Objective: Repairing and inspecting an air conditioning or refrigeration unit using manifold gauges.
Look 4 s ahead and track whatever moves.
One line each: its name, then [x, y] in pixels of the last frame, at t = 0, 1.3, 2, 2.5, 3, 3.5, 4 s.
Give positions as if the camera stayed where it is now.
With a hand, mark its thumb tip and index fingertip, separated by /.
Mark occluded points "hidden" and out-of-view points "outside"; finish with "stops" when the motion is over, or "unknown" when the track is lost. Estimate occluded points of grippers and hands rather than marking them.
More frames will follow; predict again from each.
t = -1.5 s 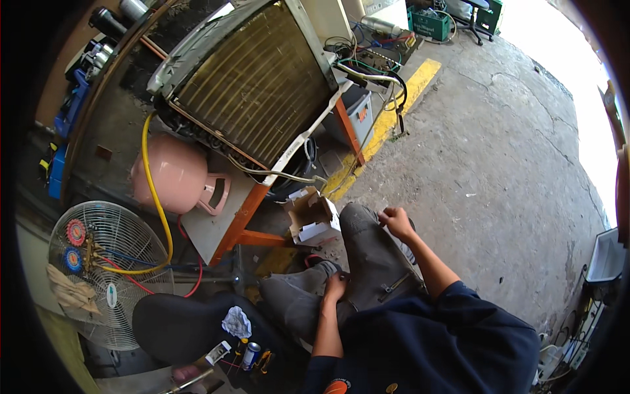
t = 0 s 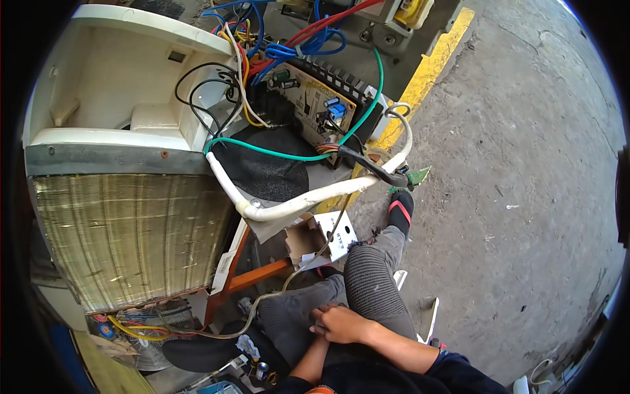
left hand: [309, 327]/[310, 319] [356, 302]/[358, 297] [350, 296]/[354, 289] [352, 292]/[355, 285] [353, 294]/[355, 287] [351, 294]/[353, 287] [359, 292]/[362, 285]
right hand: [317, 328]/[320, 317] [332, 312]/[339, 301] [270, 312]/[265, 299] [224, 291]/[199, 270] [226, 291]/[205, 273] [237, 296]/[235, 293] [333, 279]/[340, 275]

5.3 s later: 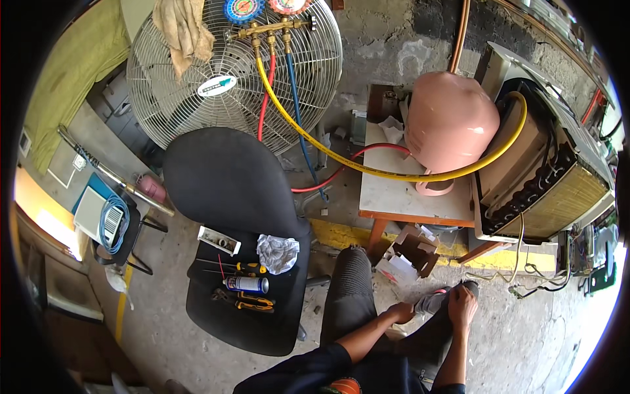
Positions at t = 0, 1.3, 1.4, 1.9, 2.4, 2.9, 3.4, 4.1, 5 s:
left hand: [407, 304]/[401, 300] [409, 307]/[403, 300] [409, 307]/[403, 300] [411, 311]/[407, 307] [411, 314]/[406, 312] [410, 313]/[405, 312] [409, 313]/[404, 311] [409, 312]/[404, 310] [374, 353]/[366, 353]
right hand: [457, 292]/[458, 295] [456, 292]/[458, 295] [456, 292]/[458, 295] [453, 293]/[455, 296] [452, 292]/[454, 296] [452, 293]/[454, 297] [453, 291]/[455, 295] [454, 291]/[456, 294] [435, 329]/[433, 332]

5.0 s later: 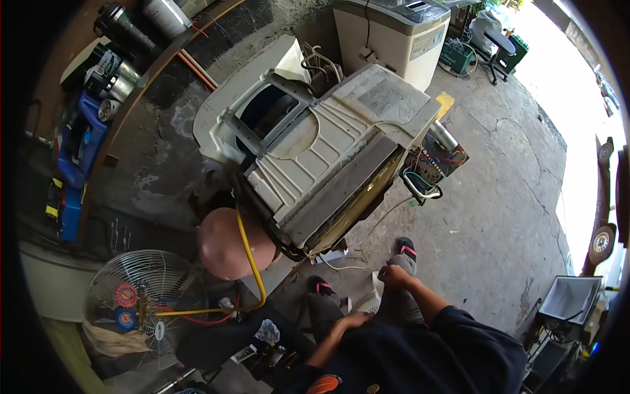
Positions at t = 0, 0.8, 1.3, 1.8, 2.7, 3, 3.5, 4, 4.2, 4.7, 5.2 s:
left hand: [366, 319]/[365, 320] [344, 301]/[349, 302] [349, 319]/[338, 322] [436, 270]/[429, 273] [399, 117]/[418, 136] [398, 118]/[416, 139] [386, 126]/[409, 137] [389, 138]/[407, 141] [392, 144]/[389, 140] [395, 152]/[356, 154] [398, 148]/[357, 152]
right hand: [381, 278]/[383, 278] [420, 274]/[416, 275] [454, 292]/[450, 294] [467, 276]/[464, 278] [468, 270]/[465, 272] [470, 267]/[466, 269] [498, 254]/[495, 256] [500, 230]/[497, 233] [507, 200]/[504, 204] [511, 181]/[508, 186] [509, 178]/[506, 183]

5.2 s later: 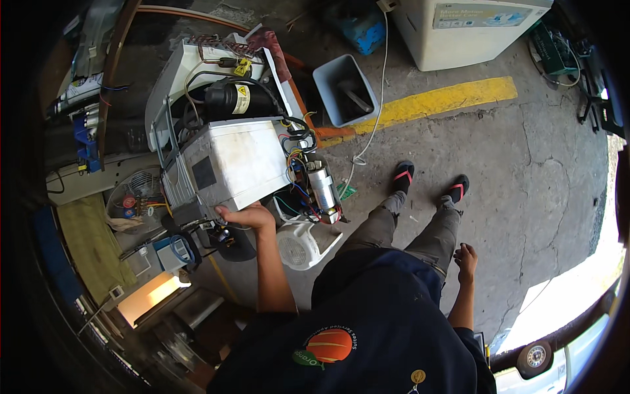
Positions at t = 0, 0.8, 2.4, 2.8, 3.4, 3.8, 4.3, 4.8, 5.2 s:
left hand: [215, 213]/[214, 185] [214, 210]/[214, 182] [215, 198]/[214, 170] unknown

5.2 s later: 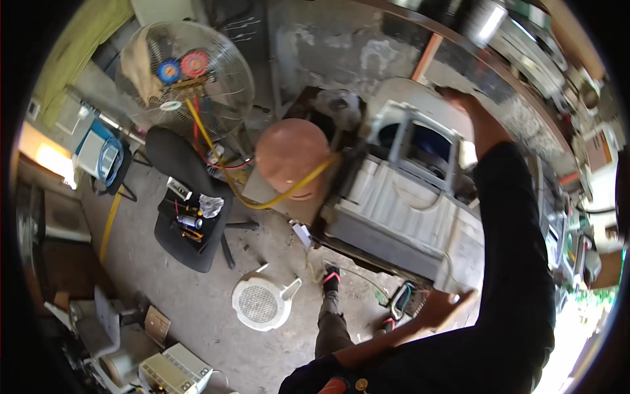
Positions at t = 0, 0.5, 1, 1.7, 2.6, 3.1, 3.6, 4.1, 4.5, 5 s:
left hand: [466, 298]/[460, 292] [469, 295]/[457, 289] [470, 302]/[467, 277] [467, 297]/[452, 309] [380, 325]/[376, 328] [262, 386]/[265, 390] [263, 311]/[266, 314] [226, 265]/[229, 268] [220, 263]/[223, 267] [215, 243]/[218, 245]
right hand: [434, 93]/[430, 92] [439, 98]/[441, 115] [438, 99]/[439, 113] [482, 162]/[485, 144] [418, 308]/[415, 302] [434, 287]/[427, 283] [450, 284]/[438, 283] [465, 295]/[445, 291] [462, 295]/[447, 290] [454, 299]/[461, 295]

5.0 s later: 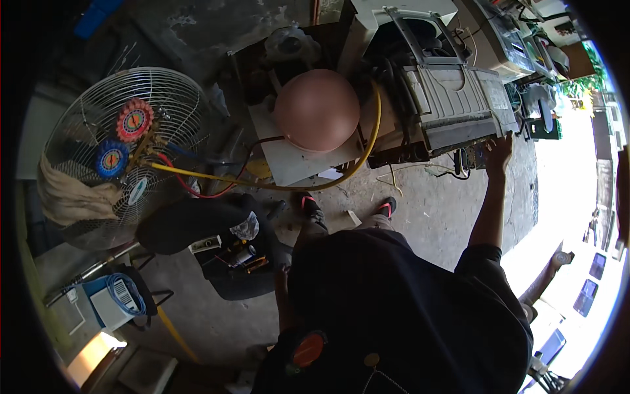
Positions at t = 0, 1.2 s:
left hand: [281, 249]/[284, 247] [263, 256]/[261, 248]

